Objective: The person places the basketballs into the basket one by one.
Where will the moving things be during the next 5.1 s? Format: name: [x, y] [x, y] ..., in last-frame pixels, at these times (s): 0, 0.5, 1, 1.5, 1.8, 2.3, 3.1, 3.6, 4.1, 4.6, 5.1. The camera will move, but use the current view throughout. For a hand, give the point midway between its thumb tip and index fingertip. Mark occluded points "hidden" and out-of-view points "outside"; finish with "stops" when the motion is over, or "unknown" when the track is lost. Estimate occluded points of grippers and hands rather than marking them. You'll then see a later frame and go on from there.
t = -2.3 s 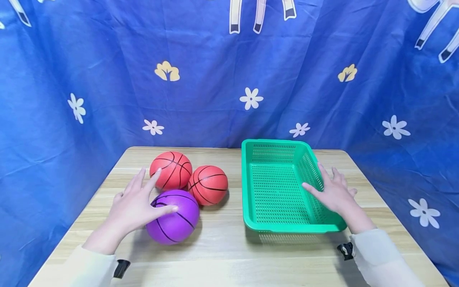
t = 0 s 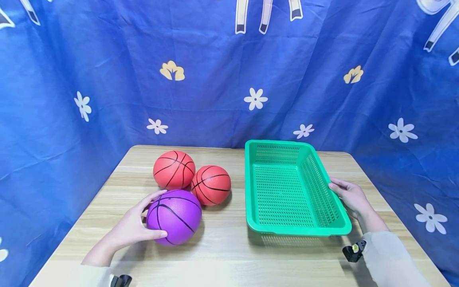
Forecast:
purple basketball: [174, 217] [167, 202] [180, 170] [220, 155] [244, 149] [275, 148] [288, 155] [288, 165] [287, 169] [287, 165] [279, 164]
left hand: [154, 211] [147, 197] [161, 165] [203, 148] [227, 141] [260, 141] [272, 147] [273, 157] [272, 160] [270, 153] [264, 137]

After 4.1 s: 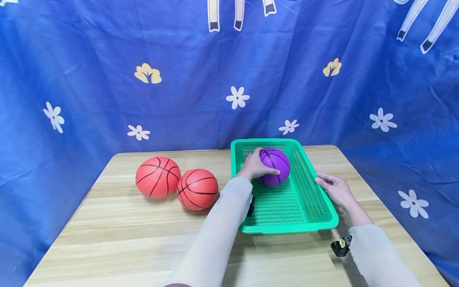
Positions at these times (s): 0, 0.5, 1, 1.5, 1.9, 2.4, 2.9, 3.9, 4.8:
purple basketball: [273, 167] [271, 164] [261, 161] stops
red basketball: [158, 177] [158, 177] [158, 177] [158, 177] [158, 177] [158, 177] [158, 177] [151, 172] [180, 143]
left hand: [258, 159] [256, 152] [248, 136] [222, 126] [189, 129] [151, 145] [141, 163] [138, 165] [165, 135]

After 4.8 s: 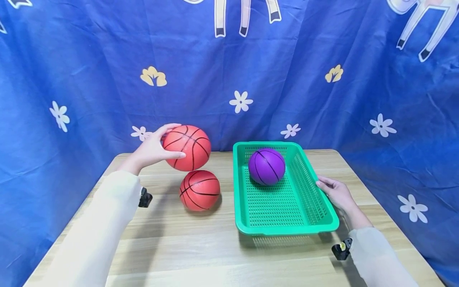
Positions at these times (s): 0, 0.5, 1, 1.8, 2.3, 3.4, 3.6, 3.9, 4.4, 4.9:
red basketball: [187, 148] [232, 148] [272, 157] [295, 189] [295, 200] stops
left hand: [169, 140] [216, 138] [259, 146] [286, 178] [288, 190] [290, 176] [288, 166] [278, 154] [247, 146] [201, 156]

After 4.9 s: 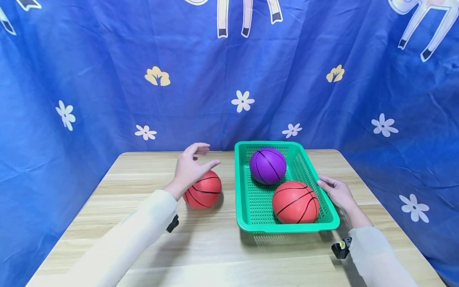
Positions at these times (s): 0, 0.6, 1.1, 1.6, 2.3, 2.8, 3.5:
red basketball: [202, 189] [202, 189] [201, 187] [201, 176] [235, 156] [255, 165] [264, 172]
left hand: [202, 154] [188, 179] [187, 183] [186, 173] [219, 150] [242, 159] [252, 169]

